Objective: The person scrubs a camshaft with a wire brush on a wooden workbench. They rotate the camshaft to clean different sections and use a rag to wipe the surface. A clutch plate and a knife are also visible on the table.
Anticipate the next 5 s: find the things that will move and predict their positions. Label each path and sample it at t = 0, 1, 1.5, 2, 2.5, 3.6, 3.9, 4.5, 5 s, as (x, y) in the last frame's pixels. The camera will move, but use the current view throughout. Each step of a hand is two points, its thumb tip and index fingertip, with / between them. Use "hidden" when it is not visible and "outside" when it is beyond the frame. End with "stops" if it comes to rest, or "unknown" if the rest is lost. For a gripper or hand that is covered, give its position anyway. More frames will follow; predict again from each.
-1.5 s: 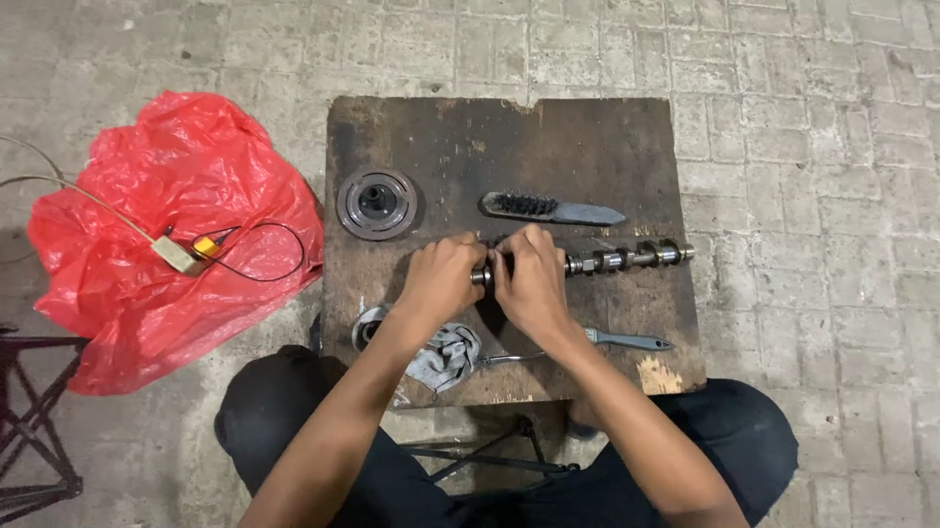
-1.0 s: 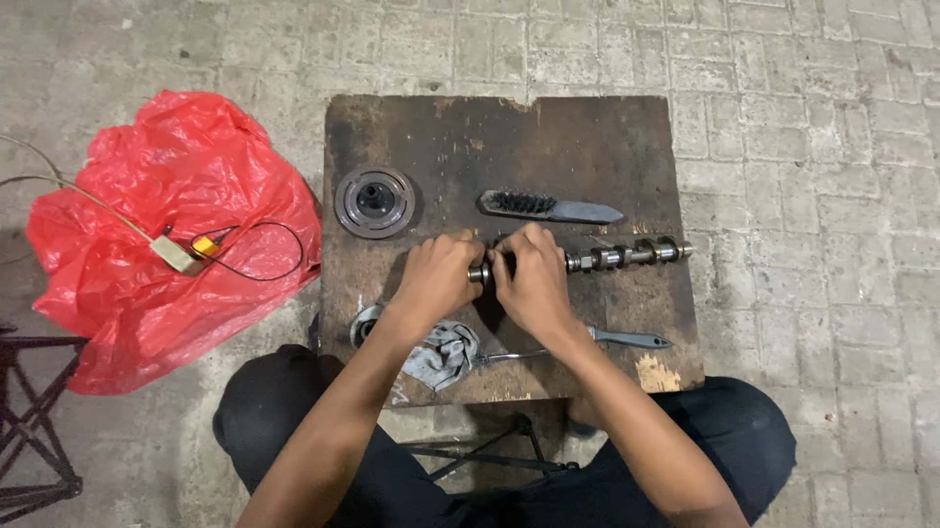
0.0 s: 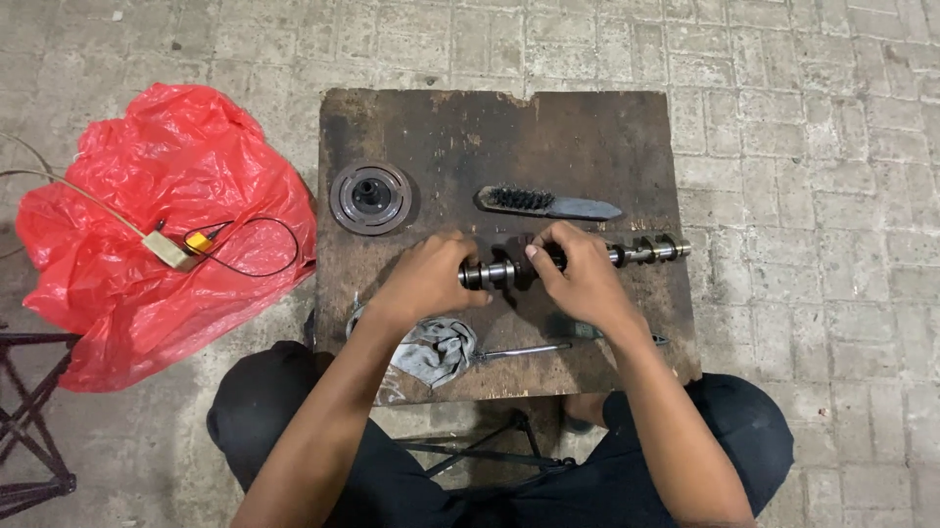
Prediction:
dark maroon sandpaper piece: (524, 260) (503, 260) (502, 258) (499, 263) (499, 261) (493, 254) stops
right hand: (537, 249)/(538, 254) (512, 268)/(516, 272) (510, 268)/(516, 272) (508, 277)/(514, 279) (505, 275)/(513, 277) (495, 266)/(497, 269) (497, 266)/(498, 267) (493, 277)/(497, 280) (493, 269)/(497, 272)

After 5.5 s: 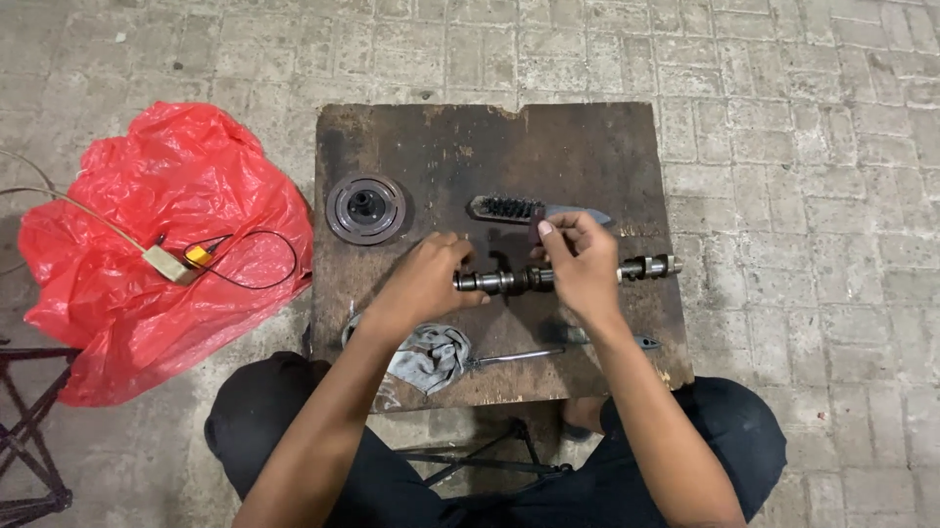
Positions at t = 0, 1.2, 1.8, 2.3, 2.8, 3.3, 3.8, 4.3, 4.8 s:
dark maroon sandpaper piece: (538, 224) (501, 267) (492, 275) (489, 266) stops
left hand: (476, 297)/(466, 267) (471, 284)/(473, 260) (473, 285)/(474, 260) (470, 282)/(473, 263) (470, 289)/(472, 263) (465, 292)/(469, 219) (470, 293)/(477, 227) stops
right hand: (545, 226)/(542, 224) (503, 279)/(508, 267) (493, 276)/(498, 275) (492, 265)/(491, 267) (492, 280)/(492, 277) (489, 278)/(486, 274) (494, 264)/(492, 264) (488, 286)/(493, 285) (490, 269)/(490, 271)

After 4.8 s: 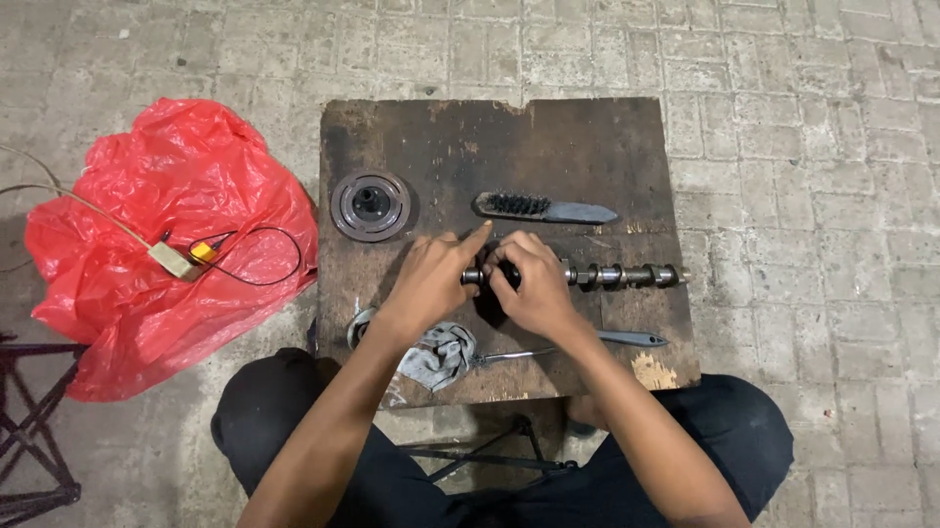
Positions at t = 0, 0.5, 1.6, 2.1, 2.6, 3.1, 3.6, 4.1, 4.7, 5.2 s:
dark maroon sandpaper piece: (488, 267) (510, 236) (511, 222) (508, 238) (513, 237) (504, 249) (522, 245) (506, 234) (538, 222) (550, 252)
left hand: (470, 292)/(481, 228) (470, 294)/(482, 235) (461, 287)/(461, 248) (456, 296)/(457, 265) (455, 285)/(456, 252) (444, 298)/(443, 258) (447, 316)/(450, 261) (440, 280)/(456, 237) (453, 275)/(456, 246) (454, 272)/(456, 242)
right hand: (494, 268)/(494, 270) (523, 241)/(517, 240) (523, 237)/(525, 233) (521, 241)/(522, 237) (530, 245)/(525, 219) (527, 257)/(525, 247) (518, 255)/(527, 252) (511, 246)/(517, 241) (537, 230)/(532, 217) (539, 261)/(533, 240)

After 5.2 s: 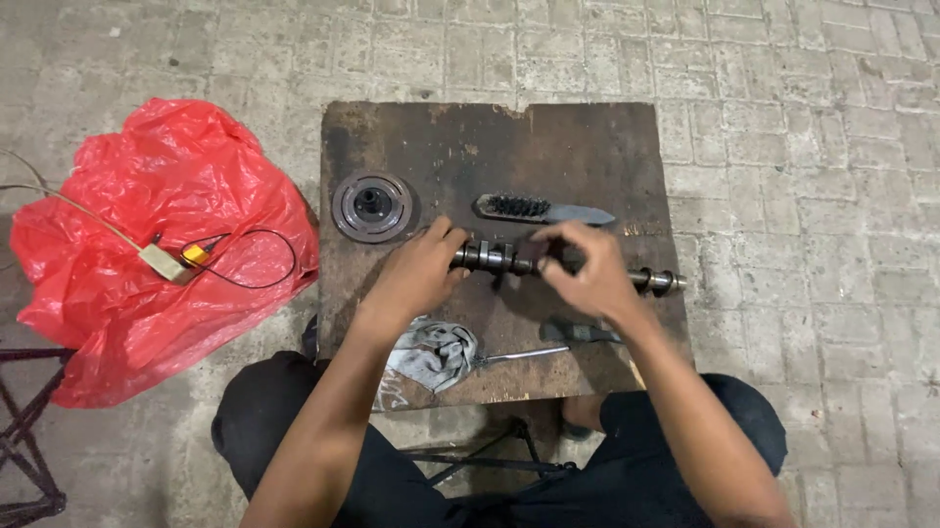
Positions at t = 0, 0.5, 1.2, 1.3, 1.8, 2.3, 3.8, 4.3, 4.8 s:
dark maroon sandpaper piece: (552, 251) (510, 264) (505, 256) (502, 261) (511, 255) (508, 258) (480, 271) (480, 257) (492, 272)
right hand: (542, 260)/(536, 239) (503, 274)/(512, 263) (511, 252)/(510, 247) (507, 259)/(510, 247) (516, 250)/(516, 248) (513, 262)/(520, 260) (488, 268)/(492, 261) (488, 254)/(499, 255) (486, 274)/(494, 269)

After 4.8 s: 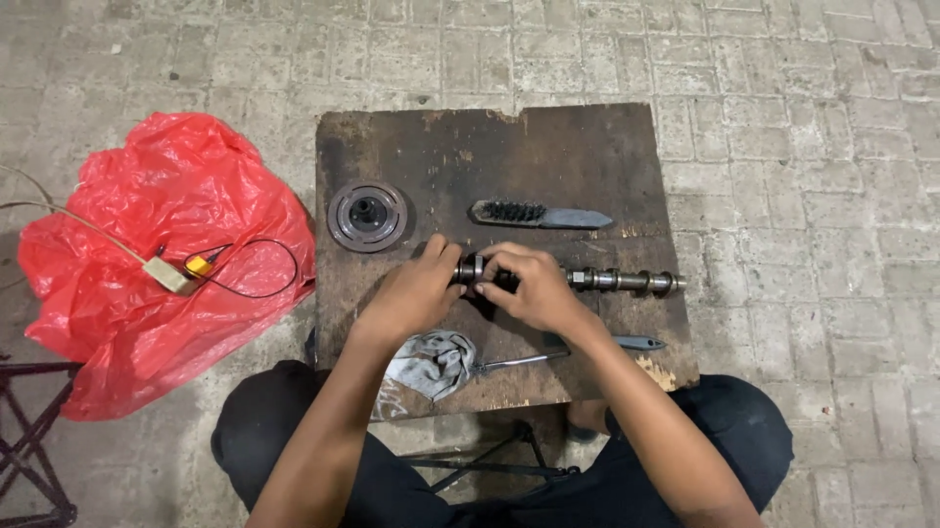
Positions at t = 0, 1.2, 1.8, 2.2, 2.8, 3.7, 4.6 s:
steel camshaft: (561, 277) (563, 279) (564, 259) stops
left hand: (451, 285)/(448, 269) (451, 286)/(450, 265) (470, 307)/(458, 265) (471, 307)/(450, 276) (470, 298)/(450, 273) stops
right hand: (480, 284)/(488, 279) (483, 264)/(495, 264) (489, 265)/(502, 267) (481, 268)/(490, 266) (483, 276)/(490, 273) (488, 277)/(494, 271) (489, 282)/(481, 267)

